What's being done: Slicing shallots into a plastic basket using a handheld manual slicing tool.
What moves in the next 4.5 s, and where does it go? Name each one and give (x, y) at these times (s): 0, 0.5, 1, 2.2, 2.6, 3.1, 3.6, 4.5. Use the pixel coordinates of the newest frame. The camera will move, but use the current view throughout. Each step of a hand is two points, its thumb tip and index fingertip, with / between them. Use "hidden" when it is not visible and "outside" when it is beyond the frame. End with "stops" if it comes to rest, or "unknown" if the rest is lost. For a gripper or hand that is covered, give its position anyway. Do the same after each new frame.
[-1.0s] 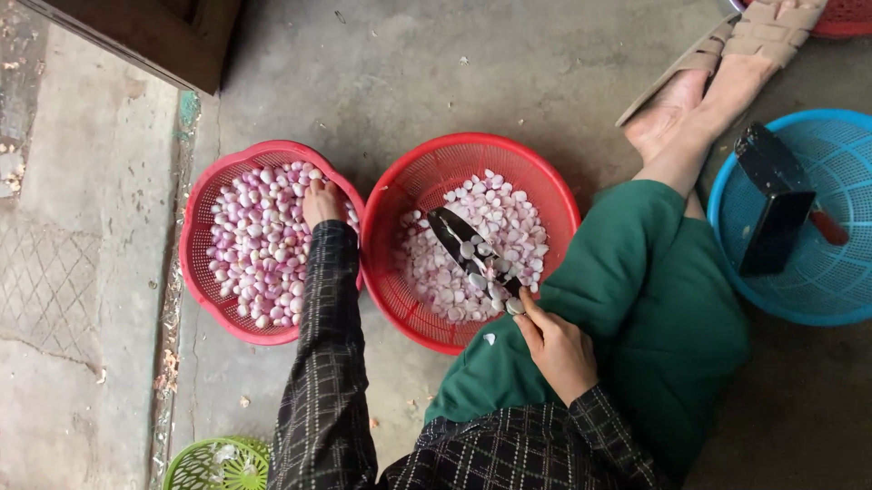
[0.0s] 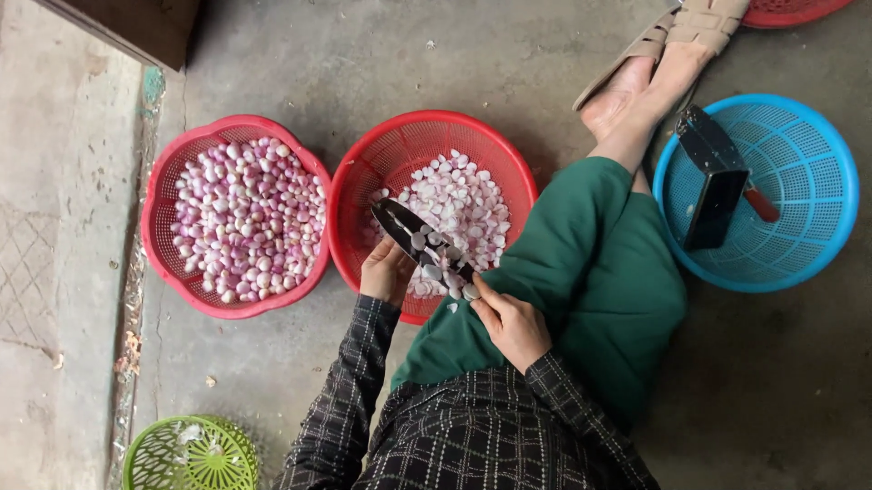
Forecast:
black handheld slicing knife: (422, 245) (419, 249) (430, 241) (432, 242) (432, 238) (465, 220) (460, 227) (442, 242)
left hand: (400, 244)/(401, 238) (400, 240)/(399, 236) (389, 226)/(405, 233) (406, 230)/(396, 218) (409, 230)/(393, 215) (426, 266)/(425, 259) (437, 279)/(435, 269) (408, 234)/(415, 238)
right hand: (476, 305)/(472, 276) (472, 306)/(469, 276) (477, 298)/(476, 270) (476, 300)/(477, 270) (477, 300)/(478, 270) (499, 289)/(504, 263) (498, 292)/(501, 265) (490, 301)/(488, 273)

